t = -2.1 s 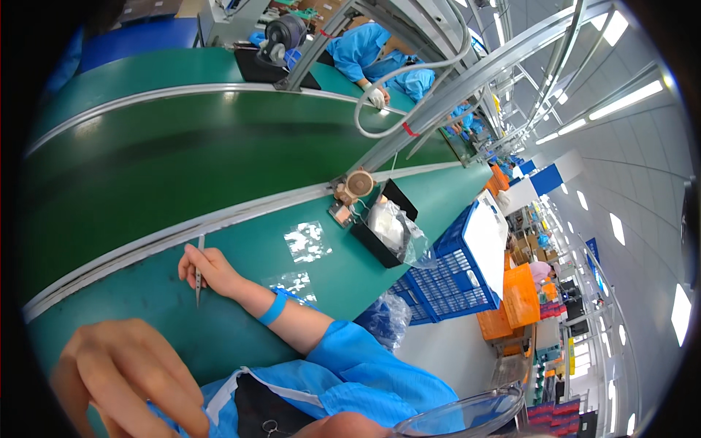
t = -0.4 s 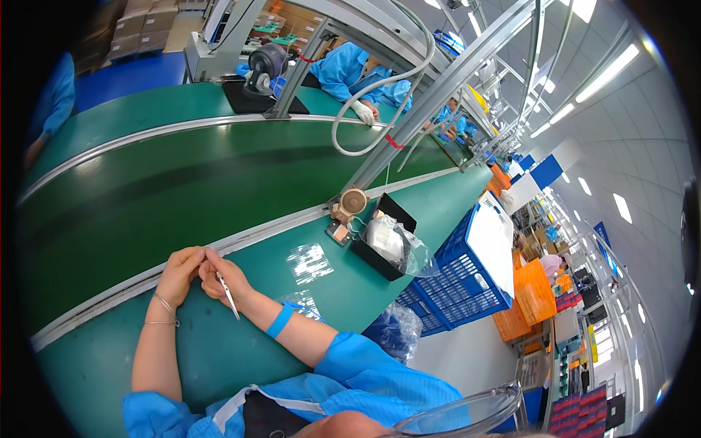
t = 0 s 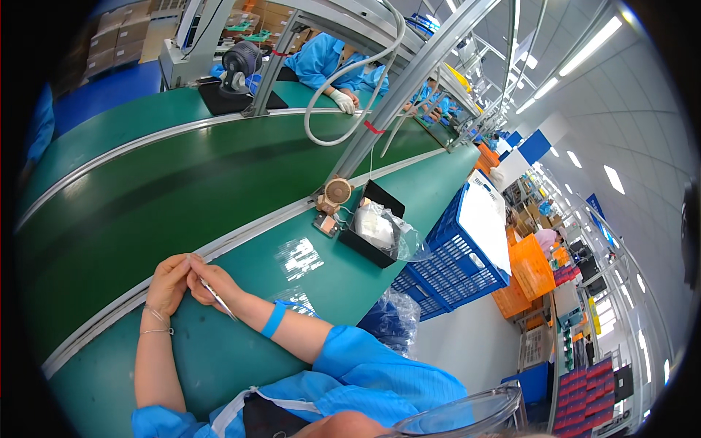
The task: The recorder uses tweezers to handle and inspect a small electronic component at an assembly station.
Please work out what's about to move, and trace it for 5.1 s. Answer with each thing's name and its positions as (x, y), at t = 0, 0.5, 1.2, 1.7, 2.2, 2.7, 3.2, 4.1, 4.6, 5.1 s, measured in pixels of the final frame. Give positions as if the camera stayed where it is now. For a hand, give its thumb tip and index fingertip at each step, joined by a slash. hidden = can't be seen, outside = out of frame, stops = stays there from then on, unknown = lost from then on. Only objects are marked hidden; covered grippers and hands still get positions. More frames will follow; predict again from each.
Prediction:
metal tweezers: (211, 290) (192, 279) (192, 279) (189, 271) (192, 267) (193, 265) (191, 266) stops
left hand: (185, 260)/(196, 261) (167, 248)/(175, 248) (167, 247)/(176, 249) (170, 250)/(181, 249) (169, 251)/(175, 239) (166, 250)/(169, 235) (166, 249)/(169, 236) (164, 251)/(169, 238) (166, 252)/(170, 239) (163, 247)/(170, 239)

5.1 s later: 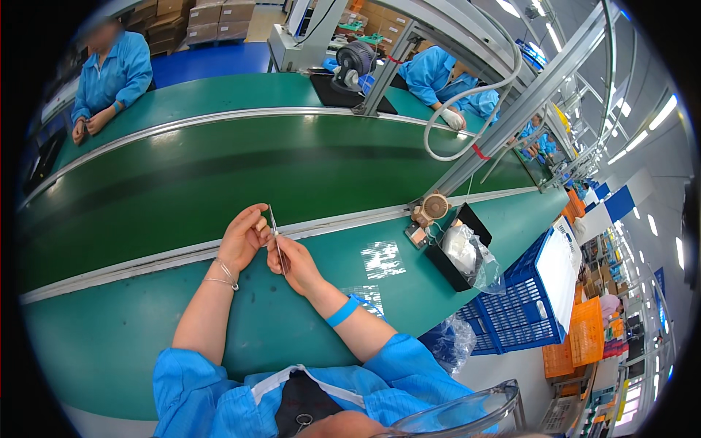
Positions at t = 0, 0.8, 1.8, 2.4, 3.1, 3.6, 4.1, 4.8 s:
left hand: (257, 212)/(266, 207) (263, 225)/(269, 211) (264, 223)/(270, 212) (264, 224)/(269, 212) (263, 222)/(270, 209) (265, 222)/(270, 210) stops

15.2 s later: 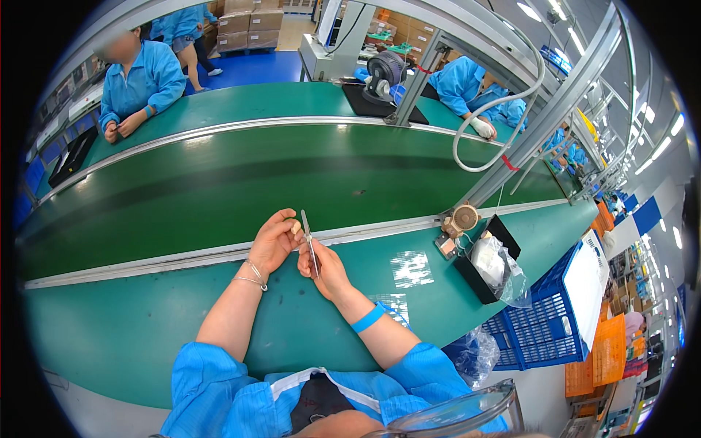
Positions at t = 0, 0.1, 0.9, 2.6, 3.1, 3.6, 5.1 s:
metal tweezers: (310, 242) (310, 241) hidden hidden hidden hidden (280, 269)

